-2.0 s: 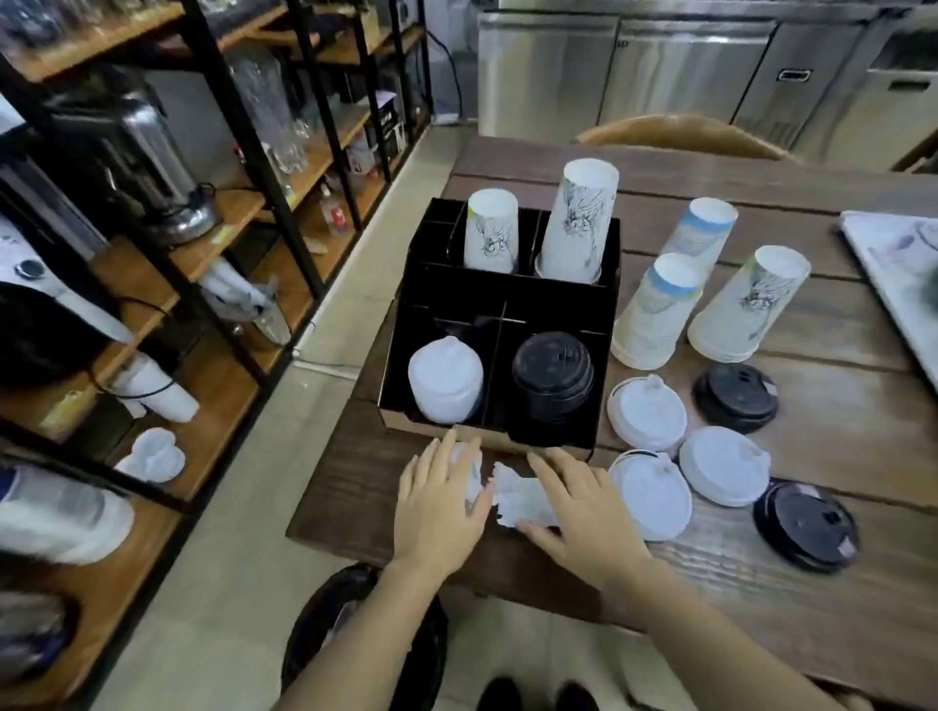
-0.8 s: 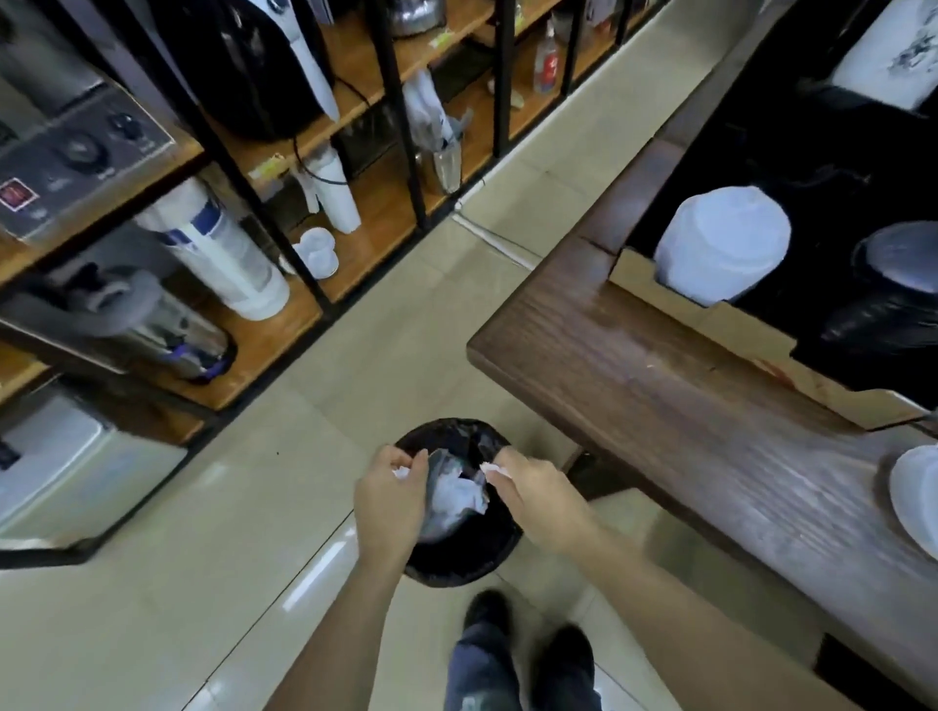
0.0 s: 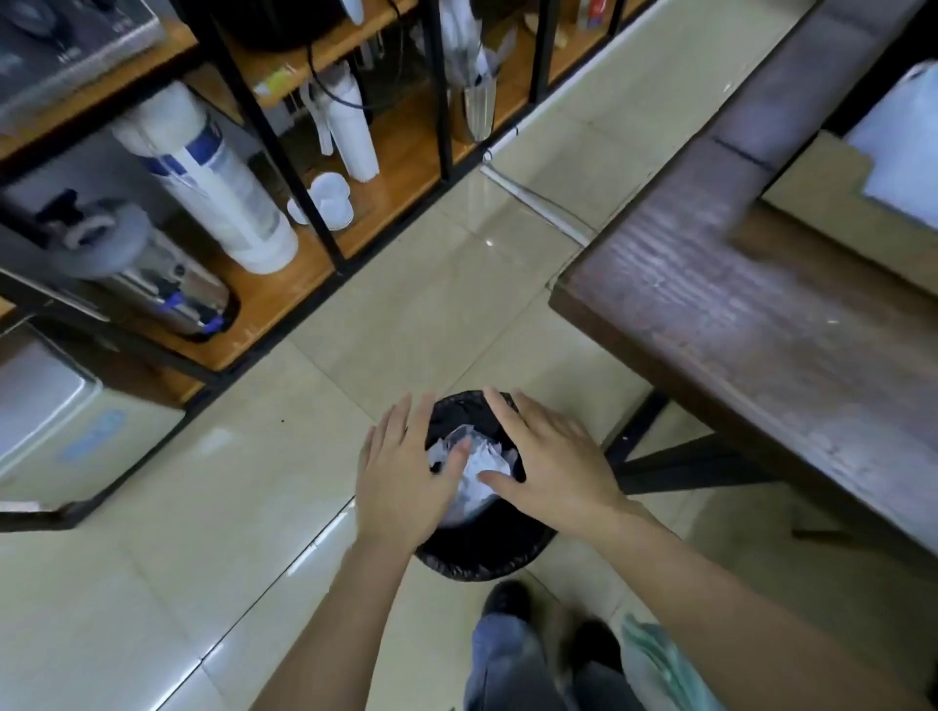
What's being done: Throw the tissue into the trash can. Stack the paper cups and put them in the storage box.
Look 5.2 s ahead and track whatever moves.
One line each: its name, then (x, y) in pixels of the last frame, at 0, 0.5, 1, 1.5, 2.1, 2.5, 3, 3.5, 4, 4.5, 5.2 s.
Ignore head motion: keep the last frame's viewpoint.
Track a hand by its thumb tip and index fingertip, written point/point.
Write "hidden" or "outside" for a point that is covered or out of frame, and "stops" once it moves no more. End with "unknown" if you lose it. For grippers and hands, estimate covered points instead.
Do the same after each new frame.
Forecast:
left hand: (467, 435)/(427, 386) outside unknown
right hand: (476, 463)/(489, 374) outside unknown

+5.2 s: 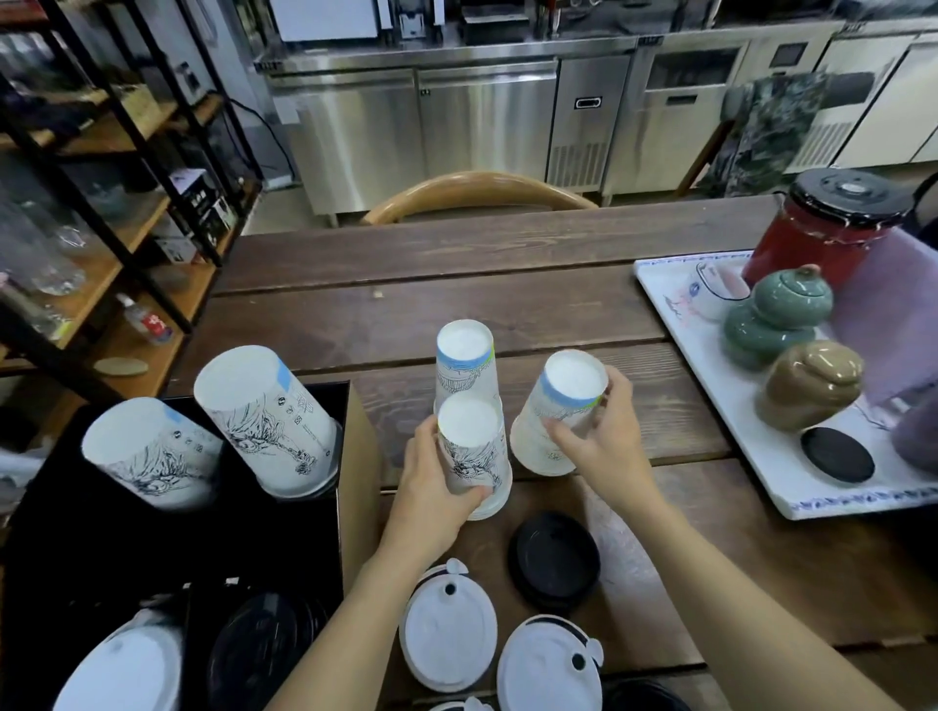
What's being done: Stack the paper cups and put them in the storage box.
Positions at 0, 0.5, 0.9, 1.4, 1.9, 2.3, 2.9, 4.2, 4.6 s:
blue-banded paper cup: (558, 412) (513, 345) (471, 454) (461, 423) (453, 405) (462, 404) (471, 454) hidden hidden
blue-banded paper cup: (465, 362) (465, 362) (465, 362) (465, 362) (460, 353) (512, 327) (487, 319) (464, 398) (355, 226)
left hand: (489, 487)/(448, 411) (510, 484)/(466, 427) (464, 485)/(451, 432) (497, 465)/(447, 400) (490, 473)/(446, 405) (495, 471)/(451, 403) (498, 481)/(451, 422) (413, 401)/(449, 401) (234, 272)/(337, 266)
right hand: (539, 419)/(580, 362) (515, 352)/(580, 262) (469, 464)/(491, 386) (512, 411)/(532, 374) (440, 391)/(473, 328) (495, 337)/(541, 288) (462, 346)/(505, 236) (465, 489)/(470, 389) (361, 428)/(377, 255)

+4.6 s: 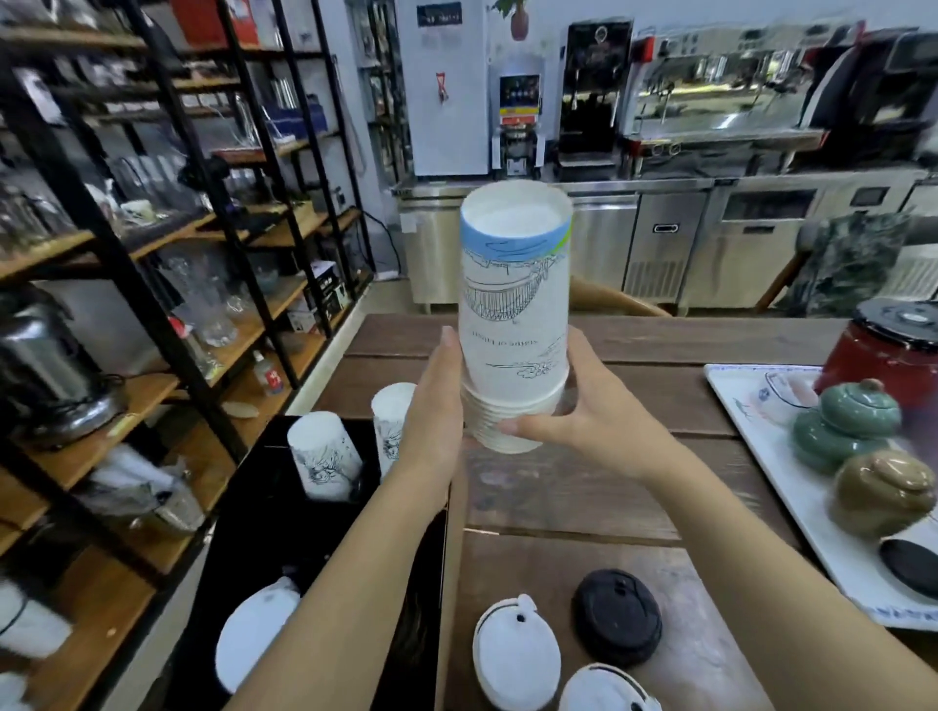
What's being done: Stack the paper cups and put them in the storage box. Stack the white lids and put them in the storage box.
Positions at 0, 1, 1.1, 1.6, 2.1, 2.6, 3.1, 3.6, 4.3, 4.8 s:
blue-banded paper cup: (514, 308) (292, 350) (303, 363) (318, 418) (306, 418) stops
white plastic lid: outside outside outside outside outside outside outside outside (594, 697) (602, 685)
left hand: (448, 326)/(492, 331) (246, 366)/(275, 373) (261, 379)/(287, 390) (272, 374)/(318, 385) (254, 394)/(276, 398) (441, 672)/(422, 591) outside outside (605, 697)/(585, 687) (580, 643)/(603, 649)
right hand: (501, 426)/(529, 324) (268, 439)/(329, 379) (281, 448)/(339, 387) (284, 450)/(333, 417) (294, 460)/(344, 412) (454, 605)/(499, 538) outside outside/(617, 704) outside/(629, 676) (628, 705)/(625, 645)

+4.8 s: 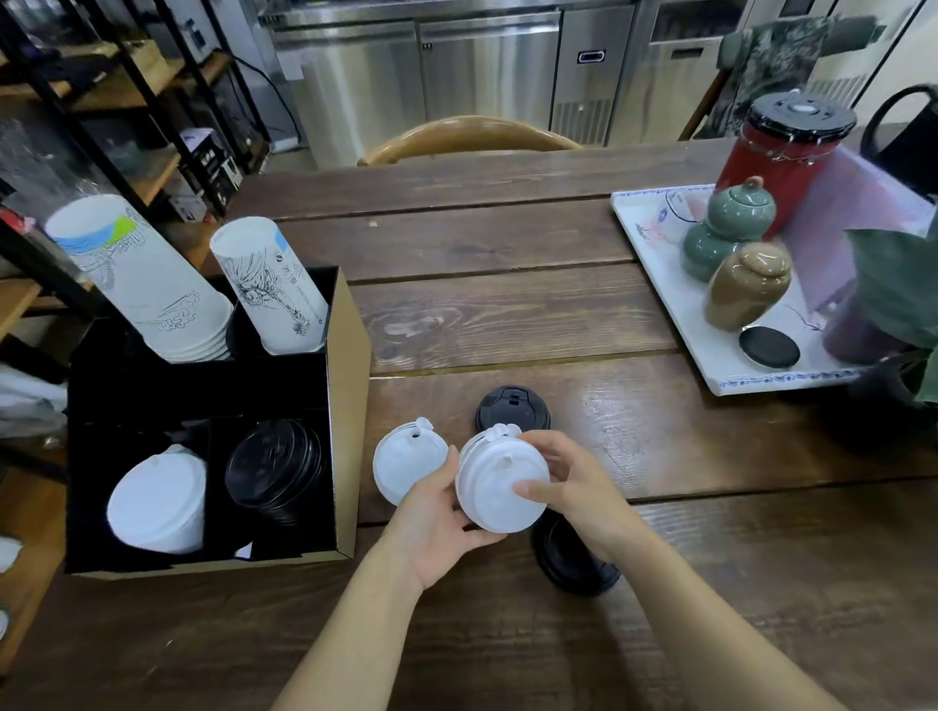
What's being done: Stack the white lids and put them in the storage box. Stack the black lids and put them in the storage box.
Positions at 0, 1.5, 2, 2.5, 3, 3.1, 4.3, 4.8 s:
white plastic lid: (503, 481) (415, 461) (432, 469) (427, 425) (158, 438) (117, 463) (144, 487) (147, 487)
left hand: (469, 446)/(494, 449) (408, 435)/(388, 432) (426, 450)/(418, 448) (420, 410)/(396, 403) (121, 413)/(134, 414) (72, 432)/(88, 436) (93, 482)/(102, 478) (63, 407)/(51, 383)
right hand: (511, 484)/(511, 442) (411, 436)/(418, 440) (425, 442)/(431, 444) (419, 404)/(434, 388) (142, 413)/(184, 401) (99, 438)/(144, 435) (130, 466)/(166, 471) (140, 413)/(197, 364)

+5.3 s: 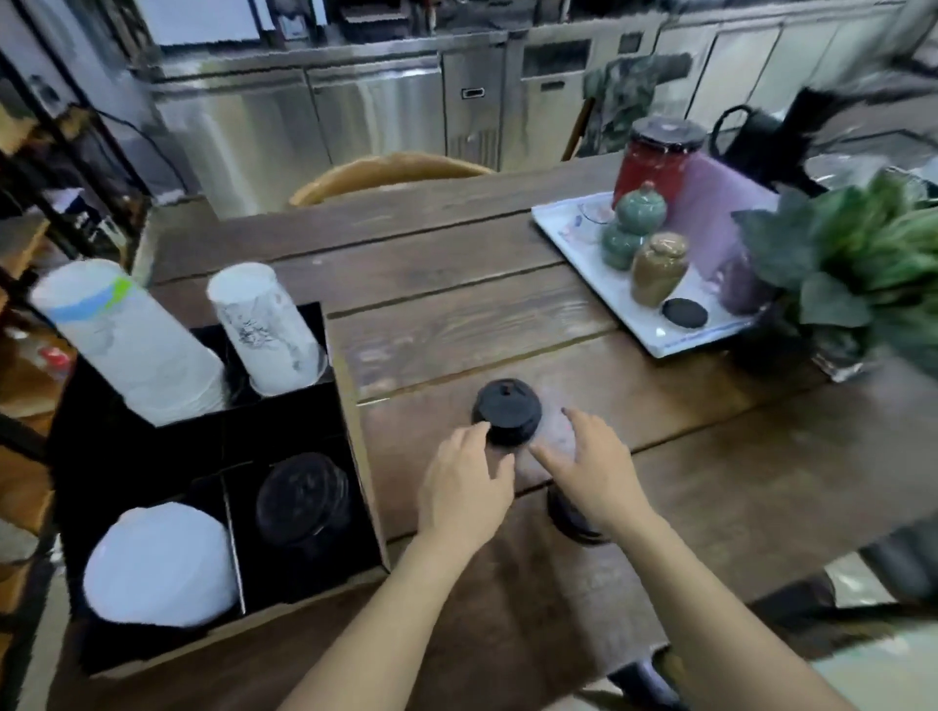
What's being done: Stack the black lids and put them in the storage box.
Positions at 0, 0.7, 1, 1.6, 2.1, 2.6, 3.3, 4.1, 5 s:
black plastic lid: (577, 515) (578, 484) (541, 424) (508, 409) (507, 405) (471, 371) (288, 470) (294, 489) (296, 491)
black plastic lid: (507, 410) (507, 410) (507, 410) (507, 410) (507, 411) (473, 379) hidden hidden hidden
left hand: (510, 444)/(486, 408) (571, 487)/(547, 478) (524, 424)/(508, 417) (493, 408)/(480, 404) (500, 387)/(487, 402) (453, 357)/(451, 363) (258, 458)/(271, 472) (259, 479)/(264, 474) (251, 460)/(234, 456)
right hand: (530, 439)/(561, 408) (583, 490)/(593, 459) (542, 421)/(554, 396) (502, 401)/(517, 404) (507, 399)/(514, 384) (468, 360)/(473, 338) (282, 454)/(294, 445) (283, 474)/(313, 428) (287, 431)/(321, 391)

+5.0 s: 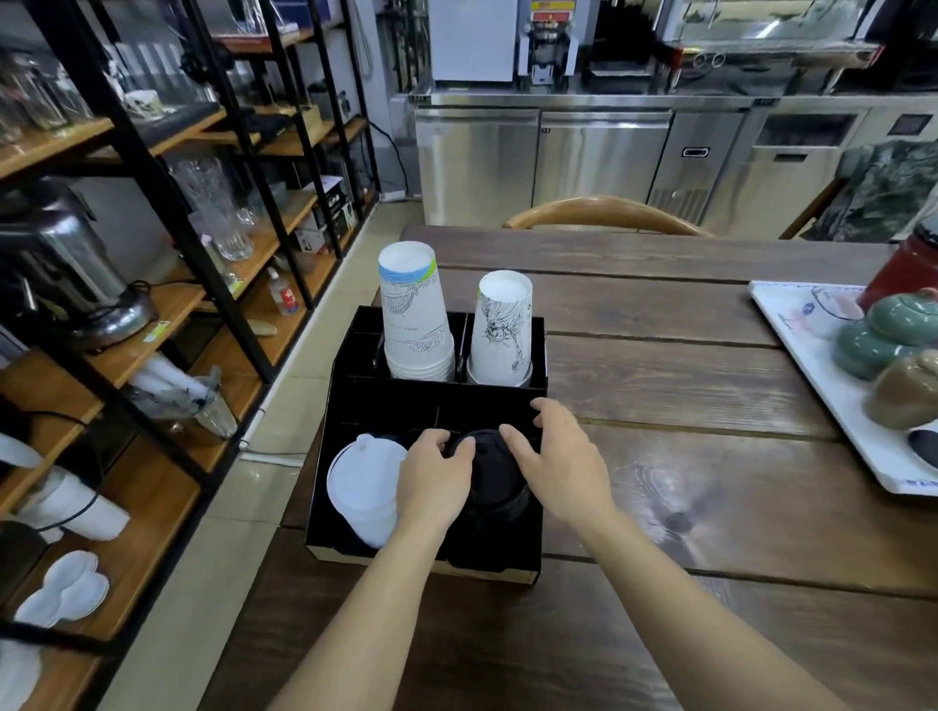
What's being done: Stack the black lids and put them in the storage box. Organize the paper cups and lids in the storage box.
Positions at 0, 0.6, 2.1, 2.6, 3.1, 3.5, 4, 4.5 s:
left hand: (468, 432)/(446, 423) (511, 311)/(490, 291) (405, 282)/(385, 247) (406, 276)/(394, 240) (405, 283)/(390, 251) (389, 325)/(364, 310) (459, 421)/(450, 418) (479, 461)/(453, 444)
right hand: (506, 419)/(533, 395) (518, 355)/(540, 304) (426, 299)/(459, 253) (412, 287)/(443, 253) (416, 290)/(443, 261) (467, 305)/(491, 282) (499, 437)/(526, 444) (496, 482)/(514, 452)

